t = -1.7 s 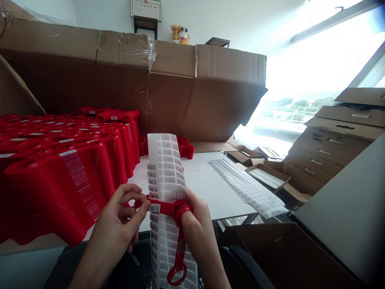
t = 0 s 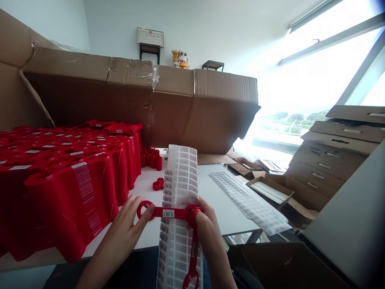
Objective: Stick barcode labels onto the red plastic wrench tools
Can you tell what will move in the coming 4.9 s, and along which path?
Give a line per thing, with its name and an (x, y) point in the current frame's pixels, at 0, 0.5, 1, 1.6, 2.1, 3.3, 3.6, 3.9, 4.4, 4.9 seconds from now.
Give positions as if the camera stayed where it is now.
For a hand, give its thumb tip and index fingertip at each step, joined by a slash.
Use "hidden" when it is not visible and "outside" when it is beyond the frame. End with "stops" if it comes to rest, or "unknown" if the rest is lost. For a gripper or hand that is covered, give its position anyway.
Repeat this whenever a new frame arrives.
bunch of red plastic wrenches: (182, 217) (178, 224) (181, 219) (181, 222) (175, 226) (175, 229) (175, 229) (172, 226) (180, 222) (176, 223)
white barcode label sheet: (179, 210) (182, 213) (182, 213) (177, 213) (169, 215) (169, 214) (169, 214) (168, 215) (179, 210) (175, 210)
small barcode label: (168, 214) (181, 225) hidden hidden hidden hidden hidden hidden hidden hidden
small barcode label: hidden hidden hidden (152, 227) (157, 227) (157, 228) (157, 228) (155, 223) (164, 219) (160, 216)
left hand: (154, 200)/(153, 209) (159, 234)/(160, 245) (154, 227)/(155, 230) (151, 226)/(140, 213) (154, 222)/(140, 207) (154, 219)/(144, 207) (154, 218)/(146, 207) (152, 210)/(143, 200) (162, 212)/(151, 203) (148, 196)/(150, 207)
right hand: (190, 211)/(181, 204) (190, 206)/(182, 201) (189, 206)/(182, 199) (187, 214)/(183, 213) (181, 220)/(174, 216) (182, 223)/(174, 219) (182, 224)/(178, 223) (179, 222)/(176, 219) (187, 216)/(179, 208) (184, 216)/(175, 205)

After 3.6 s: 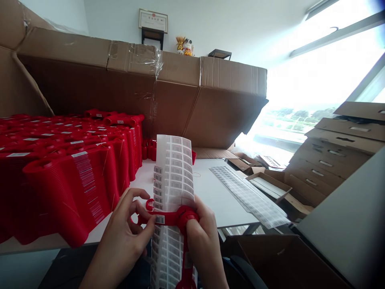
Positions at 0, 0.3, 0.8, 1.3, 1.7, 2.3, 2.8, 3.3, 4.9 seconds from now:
bunch of red plastic wrenches: (178, 221) (175, 217) (184, 214) (180, 215) (179, 215) (178, 208) (176, 210) (180, 209) (185, 208)
white barcode label sheet: (172, 206) (171, 207) (182, 202) (179, 202) (180, 201) (178, 203) (176, 204) (182, 199) (180, 202)
small barcode label: (160, 219) (158, 214) (167, 210) (163, 207) (160, 207) (166, 204) (174, 207) (167, 206) (194, 243)
left hand: (157, 209)/(149, 198) (155, 201)/(145, 191) (165, 203)/(154, 194) (152, 188)/(153, 198) (166, 199)/(150, 189) (150, 197)/(138, 186) (147, 212)/(145, 191) (154, 205)/(140, 188) (140, 188)/(133, 181)
right hand: (186, 216)/(182, 214) (182, 214)/(179, 210) (191, 208)/(183, 200) (188, 208)/(179, 198) (185, 210)/(178, 196) (186, 202)/(178, 190) (181, 200)/(176, 192) (189, 203)/(182, 194) (189, 201)/(181, 188)

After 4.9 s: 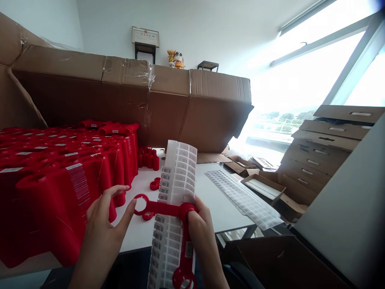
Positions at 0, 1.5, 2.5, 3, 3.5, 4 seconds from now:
bunch of red plastic wrenches: (179, 214) (169, 218) (172, 218) (174, 214) (173, 216) (170, 215)
white barcode label sheet: (174, 209) (164, 207) (171, 203) (171, 203) (167, 209) (168, 207)
small barcode label: hidden (152, 214) (156, 212) (159, 210) (163, 214) (158, 213)
left hand: (135, 197)/(127, 190) (150, 205)/(137, 196) (164, 204)/(138, 185) (149, 198)/(140, 192) (139, 207)/(136, 199) (154, 203)/(139, 200)
right hand: (183, 207)/(175, 195) (174, 215)/(169, 207) (178, 214)/(170, 202) (180, 210)/(172, 195) (176, 209)/(165, 198) (177, 209)/(168, 193)

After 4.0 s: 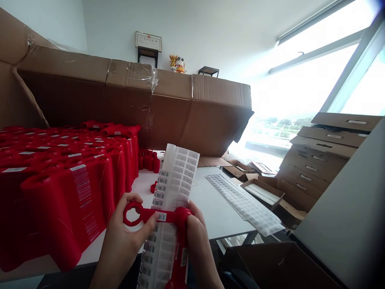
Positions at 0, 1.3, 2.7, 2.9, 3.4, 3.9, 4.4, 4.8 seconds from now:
bunch of red plastic wrenches: (173, 219) (182, 221) (179, 222) (171, 229) (168, 232) (185, 226) stops
white barcode label sheet: (171, 210) (180, 210) (175, 214) (164, 217) (161, 219) (176, 216) stops
small barcode label: (161, 217) (192, 247) hidden hidden hidden hidden hidden hidden
small barcode label: hidden hidden hidden hidden (137, 196) (165, 219) (168, 219) (165, 217)
left hand: (158, 207)/(143, 203) (162, 247)/(148, 201) (145, 211)/(144, 207) (141, 195)/(140, 192) (137, 191)/(135, 198) (163, 212)/(160, 224) (169, 214)/(165, 227) (168, 212)/(159, 227)
right hand: (180, 213)/(171, 196) (185, 210)/(177, 193) (185, 214)/(176, 206) (179, 221)/(169, 215) (177, 222)/(167, 219) (187, 213)/(179, 206) (186, 215)/(180, 210) (187, 217)/(180, 212)

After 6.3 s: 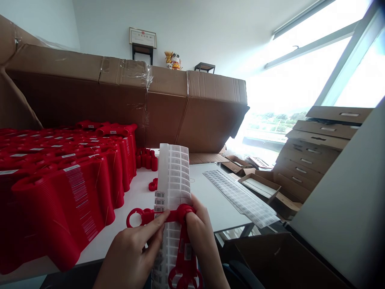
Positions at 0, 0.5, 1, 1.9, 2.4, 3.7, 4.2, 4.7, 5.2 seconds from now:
bunch of red plastic wrenches: (179, 223) (184, 223) (190, 219) (188, 220) (184, 225) (182, 230) (183, 224) (178, 227) (184, 224)
white barcode label sheet: (173, 209) (181, 208) (189, 207) (186, 207) (184, 204) (181, 206) (184, 205) (182, 206) (181, 208)
small barcode label: (164, 215) (167, 215) (176, 208) (176, 212) (167, 216) hidden hidden hidden hidden
small barcode label: hidden hidden hidden hidden hidden (164, 225) (170, 218) (175, 226) (184, 244)
small barcode label: hidden hidden hidden hidden hidden (150, 187) (134, 184) (153, 201) (143, 193)
left hand: (157, 228)/(168, 212) (157, 241)/(168, 218) (164, 244)/(175, 217) (145, 210)/(148, 215) (140, 209)/(125, 187) (156, 222)/(167, 215) (150, 213)/(143, 202) (145, 232)/(147, 229) (138, 200)/(140, 208)
right hand: (184, 210)/(173, 199) (189, 207)/(177, 190) (195, 204)/(185, 190) (194, 205)/(184, 192) (190, 209)/(184, 203) (189, 213)/(177, 196) (190, 208)/(183, 195) (189, 207)/(178, 190) (188, 206)/(179, 192)

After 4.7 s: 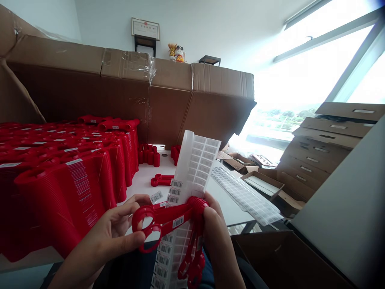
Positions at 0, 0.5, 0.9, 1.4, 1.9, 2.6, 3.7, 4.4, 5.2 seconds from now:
bunch of red plastic wrenches: (182, 223) (188, 221) (182, 223) (179, 225) (180, 224) (175, 225) (187, 226) (177, 231) (176, 232)
white barcode label sheet: (185, 202) (185, 204) (178, 208) (173, 210) (174, 210) (171, 207) (185, 206) (171, 210) (170, 210)
small barcode label: (178, 222) (188, 240) (180, 237) (176, 240) (176, 241) (171, 240) hidden hidden hidden
small barcode label: (156, 197) (146, 188) (149, 212) (160, 210) (161, 210) (158, 206) (179, 229) (165, 240) (164, 240)
small barcode label: hidden hidden (137, 244) (145, 248) (146, 245) hidden (137, 187) (156, 218) (157, 215)
left hand: (148, 228)/(150, 225) (141, 196)/(143, 203) (147, 204)/(141, 203) (161, 204)/(155, 205) (161, 203)/(155, 205) (166, 199)/(141, 187) (141, 195)/(133, 188) (150, 213)/(142, 212) (154, 208)/(145, 208)
right hand: (193, 203)/(182, 186) (191, 203)/(182, 188) (184, 201)/(177, 193) (180, 204)/(175, 199) (180, 204)/(176, 201) (180, 208)/(176, 203) (193, 201)/(184, 187) (182, 211)/(176, 206) (181, 210)/(176, 208)

